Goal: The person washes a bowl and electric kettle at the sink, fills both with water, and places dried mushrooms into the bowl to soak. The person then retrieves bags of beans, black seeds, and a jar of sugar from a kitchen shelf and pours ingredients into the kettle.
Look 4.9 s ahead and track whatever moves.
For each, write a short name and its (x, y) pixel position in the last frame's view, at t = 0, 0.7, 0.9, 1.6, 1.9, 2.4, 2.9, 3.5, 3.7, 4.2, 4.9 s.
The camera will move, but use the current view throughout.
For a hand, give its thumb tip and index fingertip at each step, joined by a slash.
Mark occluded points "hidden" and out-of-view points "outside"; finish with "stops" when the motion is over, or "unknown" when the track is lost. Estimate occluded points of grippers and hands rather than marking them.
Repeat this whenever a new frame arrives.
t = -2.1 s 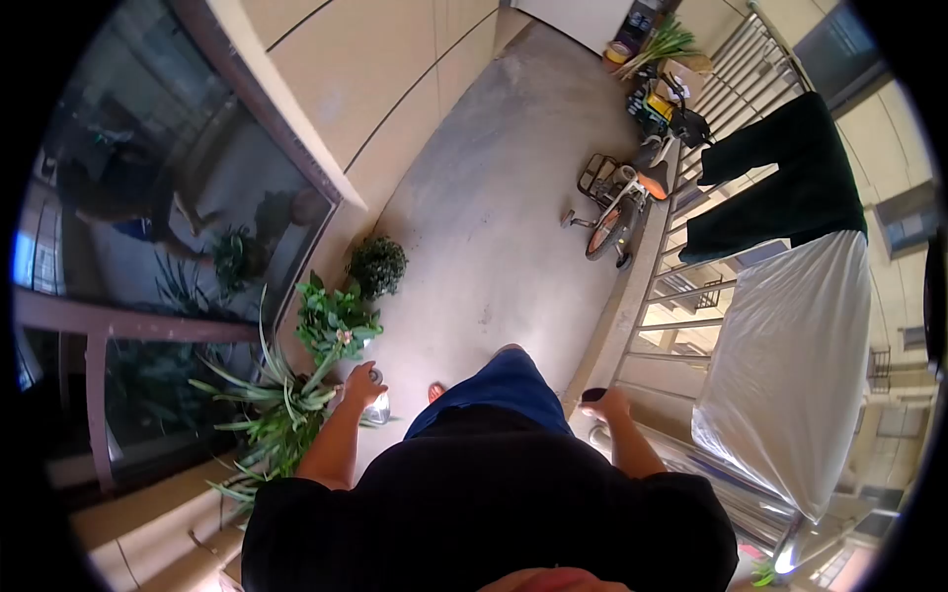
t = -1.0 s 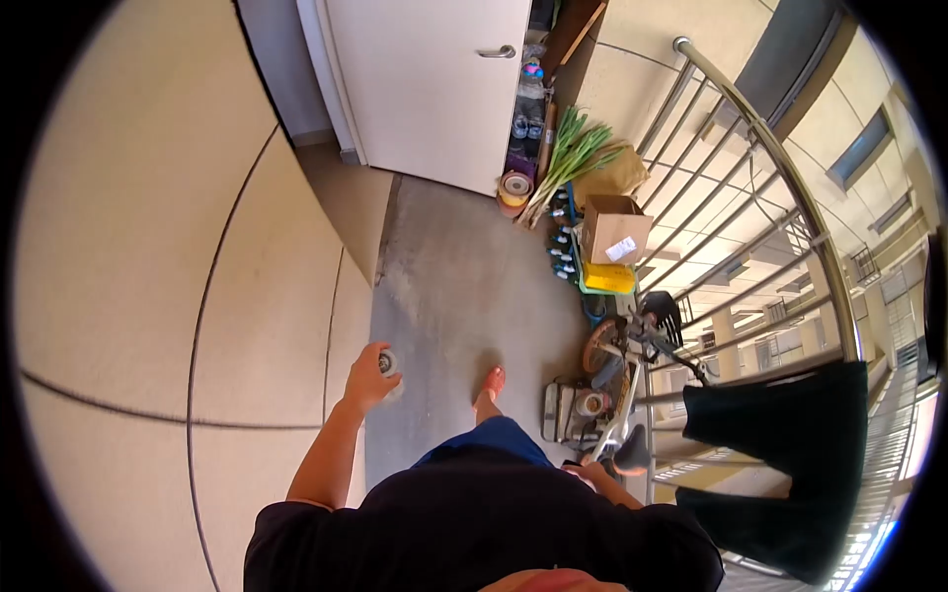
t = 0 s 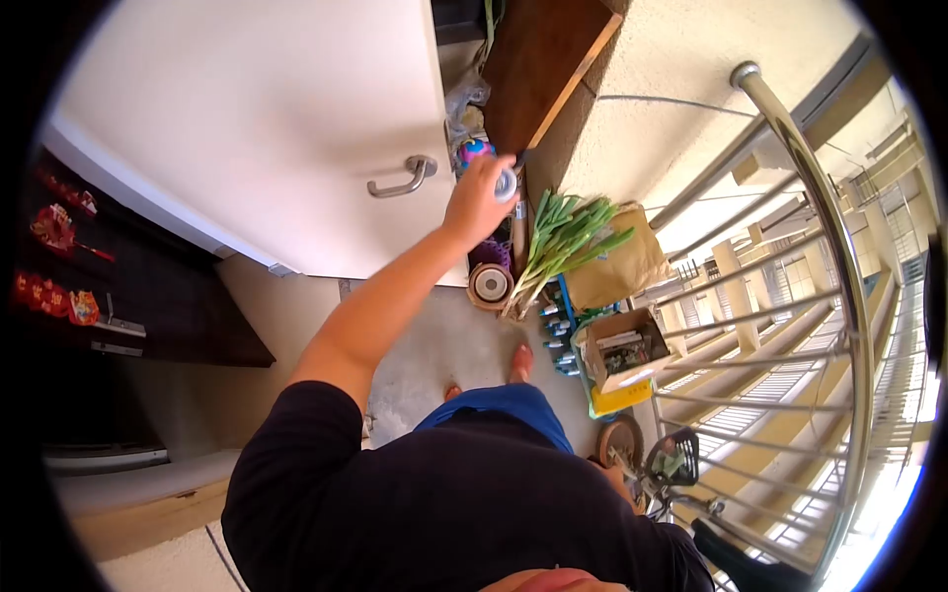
small clear bottle: (502, 185) (453, 96) hidden hidden hidden hidden hidden hidden hidden hidden hidden
round black lid: hidden hidden (628, 338) (472, 321) (413, 298) (386, 311) (388, 306) (370, 312) (367, 325) (366, 349) (350, 357)
left hand: (516, 195)/(513, 159) (453, 108)/(440, 93) (472, 99)/(452, 78) (323, 401)/(318, 395) (311, 426)/(298, 419) (311, 338)/(312, 327) (390, 304)/(386, 291) (372, 312)/(362, 308) (368, 324)/(358, 321) (365, 349)/(354, 346) (350, 356)/(340, 354)
right hand: (586, 465)/(601, 463) (610, 358)/(628, 357) (617, 341)/(631, 343) (468, 338)/(477, 317) (404, 314)/(423, 296) (382, 333)/(395, 291) (473, 252)/(479, 223) (440, 153)/(430, 147) (431, 127)/(432, 110) (424, 130)/(425, 116) (424, 120)/(426, 109)

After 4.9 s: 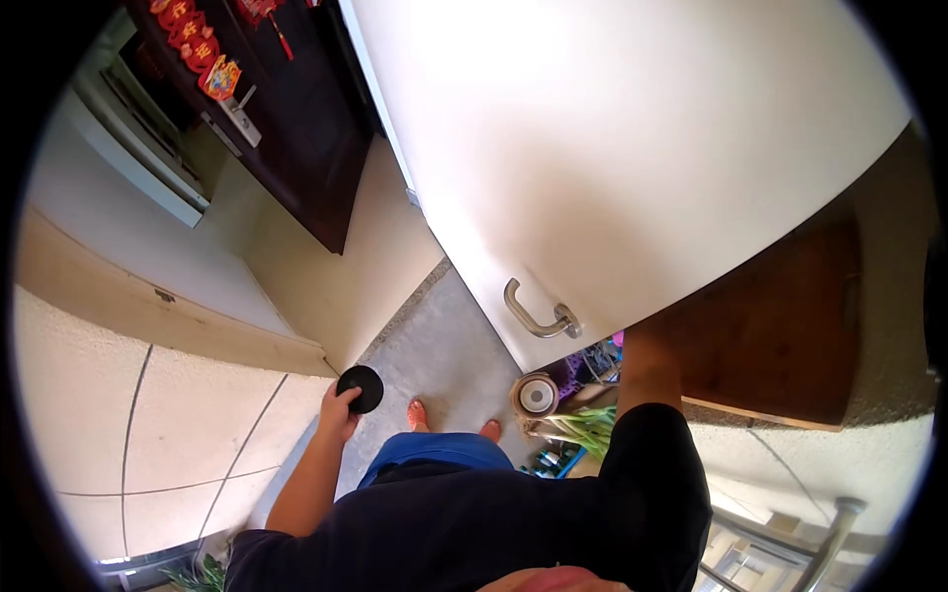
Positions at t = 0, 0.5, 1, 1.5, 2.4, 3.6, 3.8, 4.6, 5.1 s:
round black lid: (358, 389) (353, 375) (296, 313) (226, 245) (212, 145) (328, 8) outside (360, 4) outside
gray mesh door curtain panel: hidden hidden hidden hidden (243, 50) outside outside hidden hidden
gray mesh door curtain panel: hidden hidden hidden hidden (266, 15) outside outside (404, 10) hidden
left hand: (358, 391)/(354, 376) (352, 376)/(350, 362) (293, 315)/(294, 308) (222, 243)/(223, 244) (210, 144)/(211, 146) (327, 7)/(329, 5) outside (360, 3)/(359, 6) outside
right hand: (619, 258)/(631, 248) (626, 264)/(637, 256) (568, 398)/(570, 400) (351, 223)/(356, 221) (263, 180)/(269, 179) (348, 15)/(356, 15) (378, 3)/(383, 5) (401, 14)/(402, 17) (434, 7)/(437, 10)

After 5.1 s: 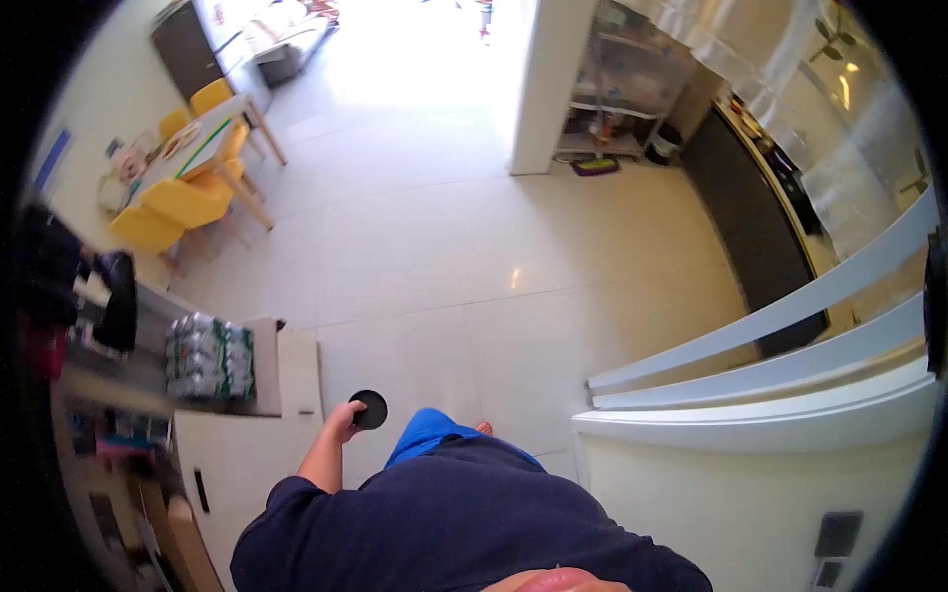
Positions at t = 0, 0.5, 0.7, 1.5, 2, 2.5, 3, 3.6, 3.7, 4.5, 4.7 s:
round black lid: (367, 410) (491, 186) (561, 152) (656, 113) (740, 105) (730, 73) (729, 24) hidden hidden hidden hidden
white sheer ruffled curtain: (807, 104) (807, 104) (786, 97) (810, 128) hidden hidden hidden hidden hidden hidden hidden
translucent dinosaur-print plastic shelf cover: (634, 67) (634, 67) (634, 67) (634, 67) (634, 67) (634, 67) (634, 67) (697, 10) (697, 9) (701, 16) (701, 17)
left hand: (362, 406)/(365, 406) (490, 181)/(492, 185) (562, 144)/(563, 150) (658, 110)/(656, 114) (737, 106)/(739, 112) (702, 74)/(702, 75) (712, 41)/(714, 37) stops
right hand: (570, 498)/(574, 492) (692, 91)/(711, 78) (719, 48)/(728, 46) (786, 81)/(789, 80) (741, 103)/(743, 101) (729, 74)/(731, 70) (731, 26)/(728, 22) outside outside unknown

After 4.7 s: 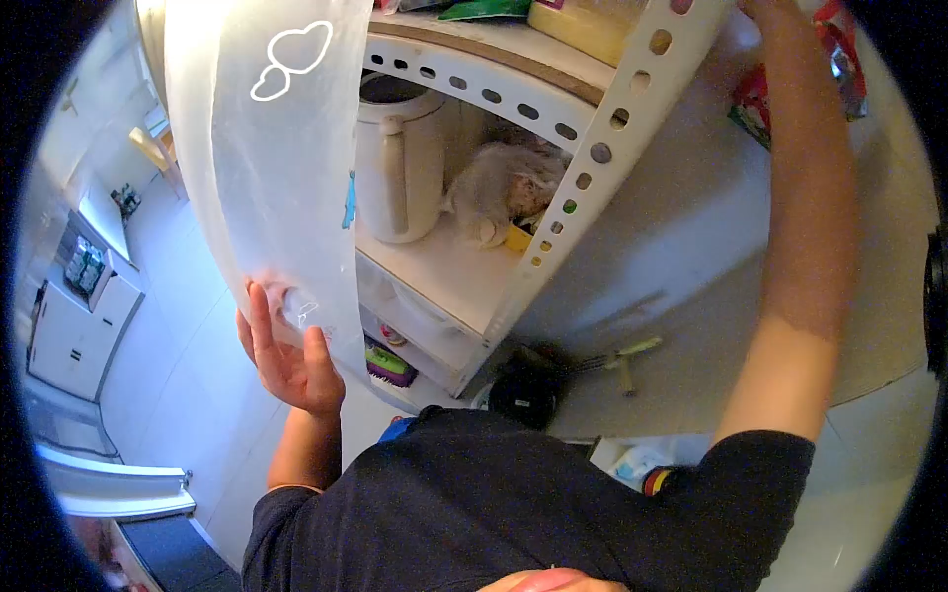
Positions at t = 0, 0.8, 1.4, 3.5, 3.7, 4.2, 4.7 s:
translucent dinosaur-print plastic shelf cover: (270, 170) (188, 160) (238, 128) hidden hidden (281, 148) (286, 148)
left hand: (306, 327)/(249, 289) (69, 263)/(48, 242) (82, 239)/(63, 206) unknown

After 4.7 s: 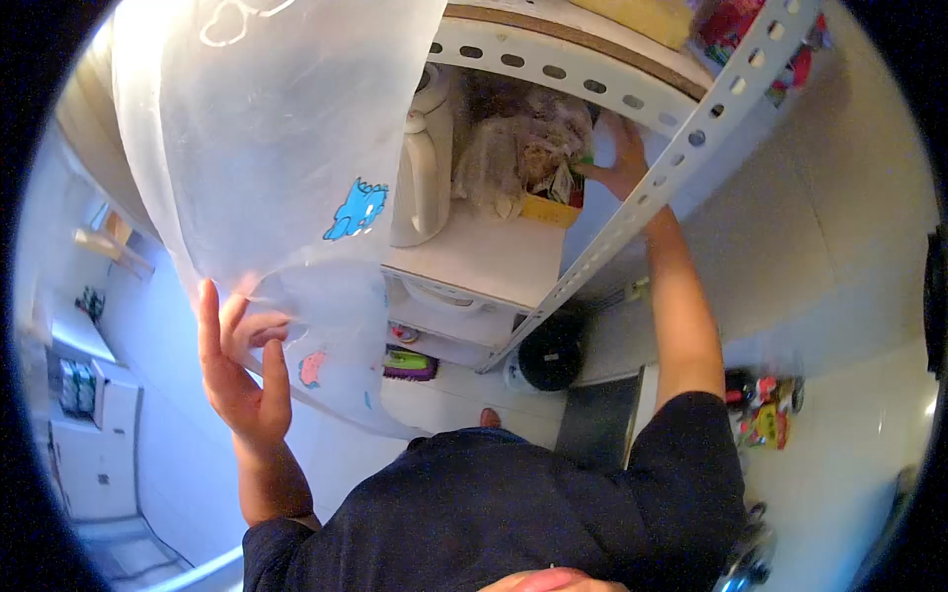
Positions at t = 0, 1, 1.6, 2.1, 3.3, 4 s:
translucent dinosaur-print plastic shelf cover: (281, 178) (401, 160) (400, 189) (429, 185) (430, 158) (359, 122)
clear bag of dried mushrooms: (518, 151) (518, 151) (518, 151) hidden hidden (534, 122)
left hand: (264, 337)/(198, 288) (401, 336)/(392, 261) (515, 292)/(480, 204) (535, 294)/(551, 242) (558, 362)/(583, 310) (546, 146)/(548, 122)
right hand: (600, 155)/(610, 131) (562, 137)/(563, 111) (574, 147)/(577, 120) (580, 190)/(584, 175) (531, 470)/(541, 464) (495, 538)/(502, 534)

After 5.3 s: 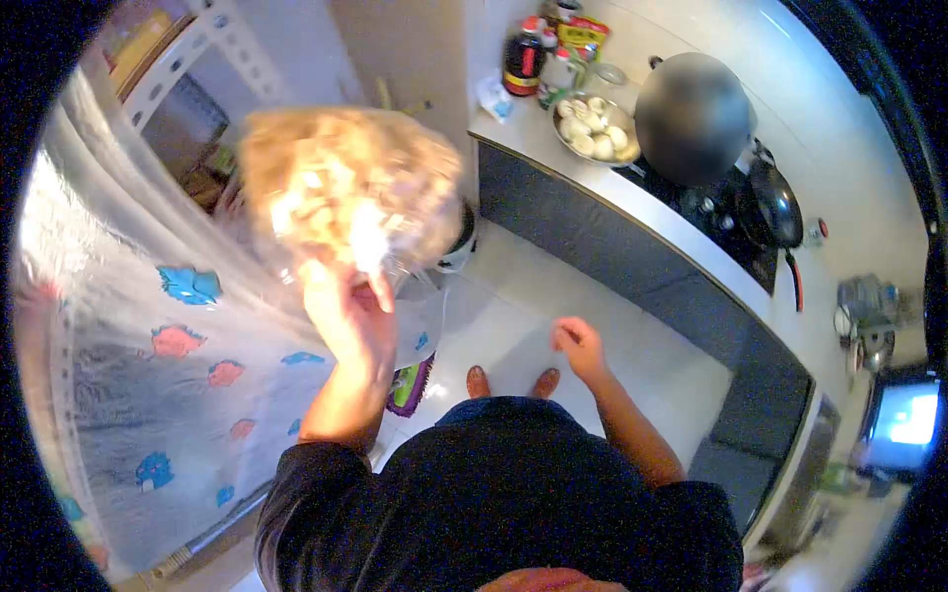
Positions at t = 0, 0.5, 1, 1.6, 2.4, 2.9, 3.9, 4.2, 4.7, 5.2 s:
clear bag of dried mushrooms: (353, 189) (688, 366) (729, 462) (783, 415) (844, 370) stops
left hand: (340, 253)/(343, 245) (716, 384)/(714, 383) (776, 454)/(784, 448) (834, 408)/(838, 405) (831, 448)/(827, 449) (830, 465)/(827, 470) (819, 467)/(815, 477) (825, 467)/(824, 477) (817, 470)/(814, 475) (813, 473)/(812, 474)
right hand: (561, 332)/(558, 324) (727, 427)/(748, 412) (772, 466)/(776, 465) (809, 466)/(812, 467) (828, 484)/(830, 485) (823, 485)/(821, 486) (832, 468)/(827, 469) (830, 465)/(828, 466) (821, 471)/(820, 469) (811, 493)/(811, 494)

